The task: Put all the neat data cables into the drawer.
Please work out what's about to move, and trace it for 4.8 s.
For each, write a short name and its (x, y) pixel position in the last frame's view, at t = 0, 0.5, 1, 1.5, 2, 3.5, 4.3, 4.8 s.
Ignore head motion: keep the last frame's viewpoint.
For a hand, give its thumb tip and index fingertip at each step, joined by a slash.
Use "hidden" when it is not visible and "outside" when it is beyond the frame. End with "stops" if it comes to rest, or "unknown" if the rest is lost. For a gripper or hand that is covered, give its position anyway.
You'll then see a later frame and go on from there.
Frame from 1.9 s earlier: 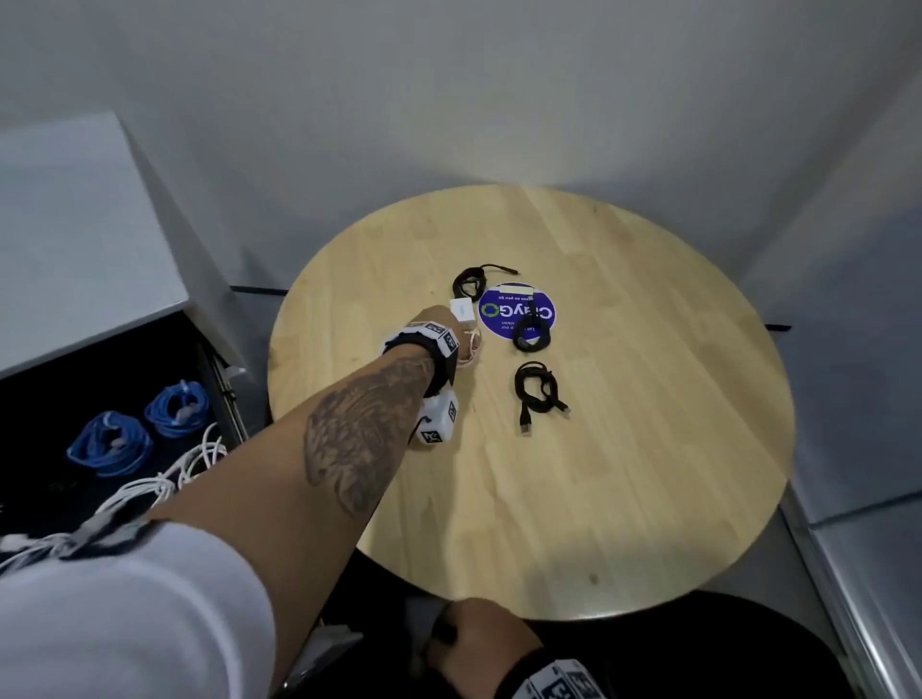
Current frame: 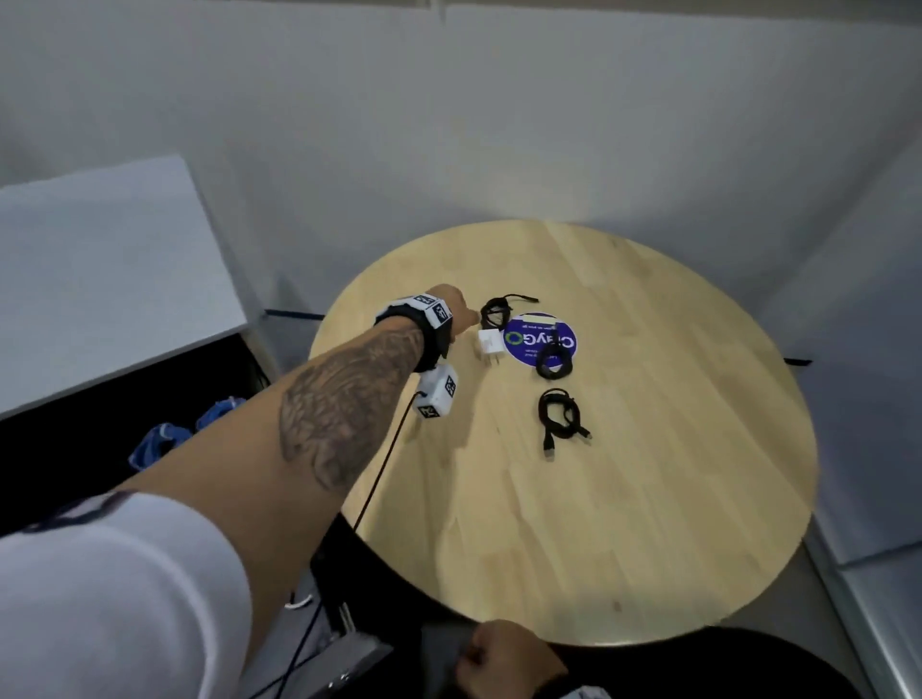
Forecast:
black coiled cable with white charger: (496, 317) (417, 380) (324, 454) (213, 543) (189, 566) stops
black coiled USB cable: (560, 415) (560, 415) (560, 415) (560, 415) (560, 415) (182, 551) hidden hidden

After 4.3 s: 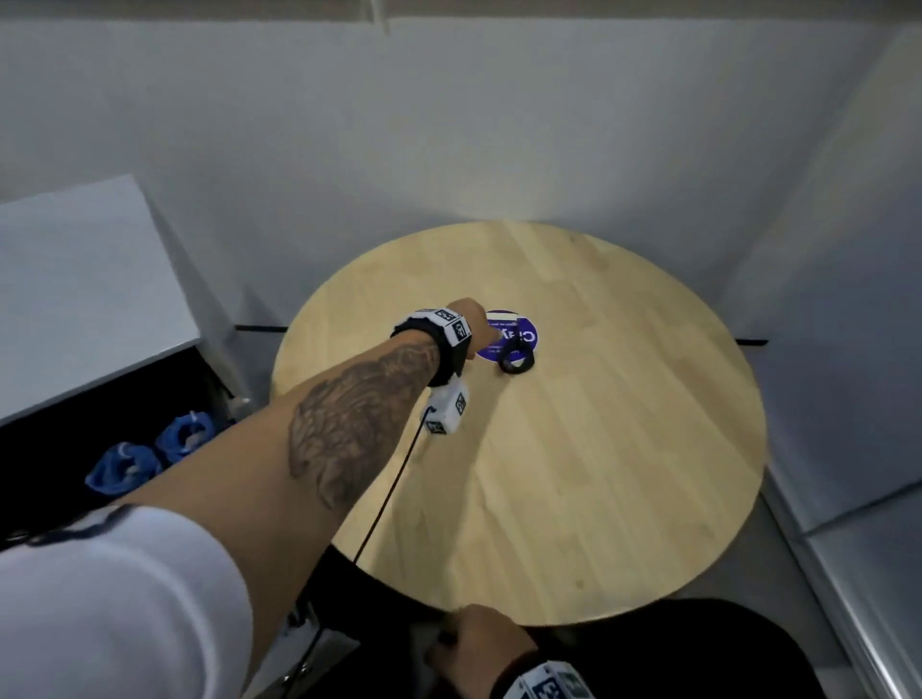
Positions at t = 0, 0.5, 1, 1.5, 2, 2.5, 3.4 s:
small black coiled cable: (516, 356) (516, 356) (505, 399) (102, 499) hidden hidden hidden
white drawer with black interior: (101, 468) (101, 468) (101, 468) (101, 468) (101, 468) outside outside
left hand: (501, 333)/(481, 340) (486, 353)/(481, 354) (484, 384)/(484, 377) (140, 456)/(144, 445) (245, 613)/(244, 556) (234, 629)/(246, 559) (221, 441)/(213, 357)
right hand: (427, 640)/(446, 643) (421, 644)/(441, 650) (433, 636)/(444, 640) (438, 650)/(456, 670) (449, 647)/(462, 665) (448, 648)/(462, 679) (444, 634)/(457, 663)

